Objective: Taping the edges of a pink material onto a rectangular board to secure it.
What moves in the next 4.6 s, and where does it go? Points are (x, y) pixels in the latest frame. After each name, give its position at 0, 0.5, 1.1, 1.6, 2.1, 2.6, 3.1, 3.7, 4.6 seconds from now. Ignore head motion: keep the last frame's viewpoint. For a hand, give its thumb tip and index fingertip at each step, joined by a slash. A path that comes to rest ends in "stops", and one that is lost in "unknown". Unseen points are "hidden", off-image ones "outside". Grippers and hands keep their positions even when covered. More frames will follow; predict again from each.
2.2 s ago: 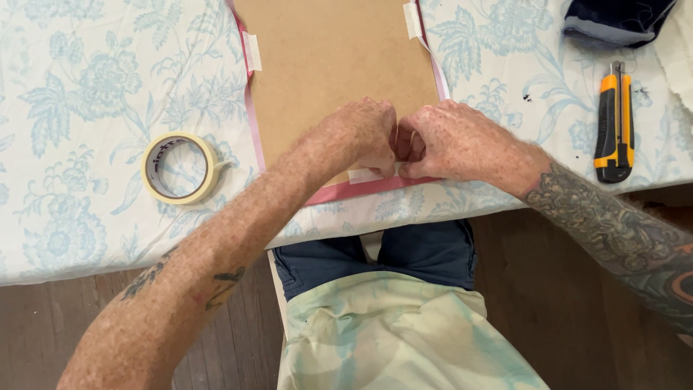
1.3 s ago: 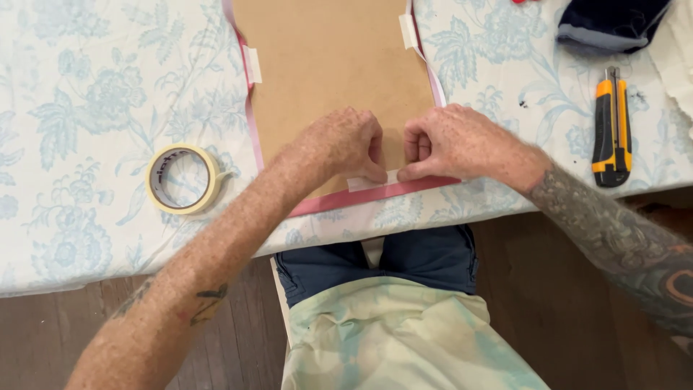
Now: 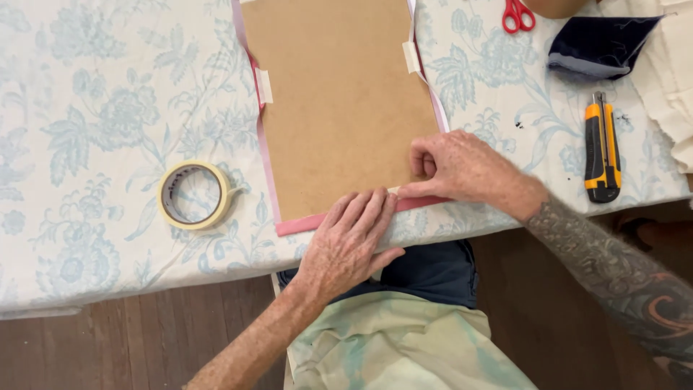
roll of masking tape: (194, 195) (194, 195) (183, 202) (176, 215) (177, 218) (148, 235) (135, 200) (143, 195) (153, 200)
short piece of masking tape: hidden hidden hidden hidden (226, 206) (171, 222) (248, 271) (350, 220) (334, 202)
left hand: (408, 249)/(394, 200) (417, 256)/(398, 202) (220, 241)/(196, 202) (216, 225)/(208, 189) (222, 221)/(229, 209) (175, 242)/(179, 219) (184, 200)/(179, 191) (191, 191)/(170, 156) (331, 209)/(332, 202)
right hand: (402, 197)/(421, 180) (408, 205)/(422, 182) (270, 214)/(252, 181) (235, 218)/(226, 199) (230, 214)/(228, 204) (178, 233)/(173, 219) (252, 278)/(249, 267) (356, 220)/(352, 202) (339, 211)/(337, 199)

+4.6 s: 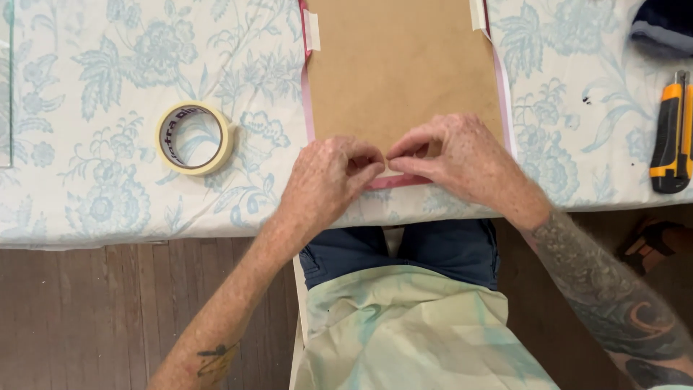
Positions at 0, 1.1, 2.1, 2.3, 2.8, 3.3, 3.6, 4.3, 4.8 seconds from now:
left hand: (383, 171)/(383, 165) (381, 179)/(375, 173) (381, 187)/(380, 177) (380, 185)/(376, 176) (380, 181)/(375, 173) (376, 176)/(375, 174) (377, 177)/(373, 175) (377, 176)/(375, 171) (376, 177)/(373, 165)
right hand: (393, 174)/(391, 162) (388, 175)/(388, 167) (396, 177)/(392, 173) (399, 168)/(393, 164) (391, 180)/(398, 177) (388, 175)/(403, 173) stops

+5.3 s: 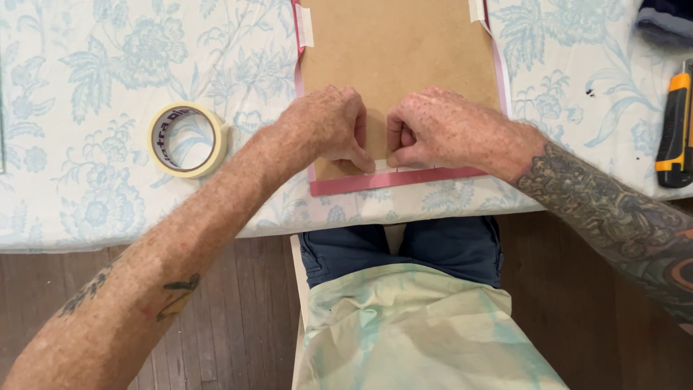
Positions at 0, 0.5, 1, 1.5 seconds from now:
left hand: (365, 169)/(358, 152) (367, 168)/(356, 151) (370, 170)/(357, 150) (399, 220)/(380, 167)
right hand: (392, 164)/(401, 159) (391, 173)/(401, 151) (390, 177)/(402, 154) (423, 180)/(397, 158)

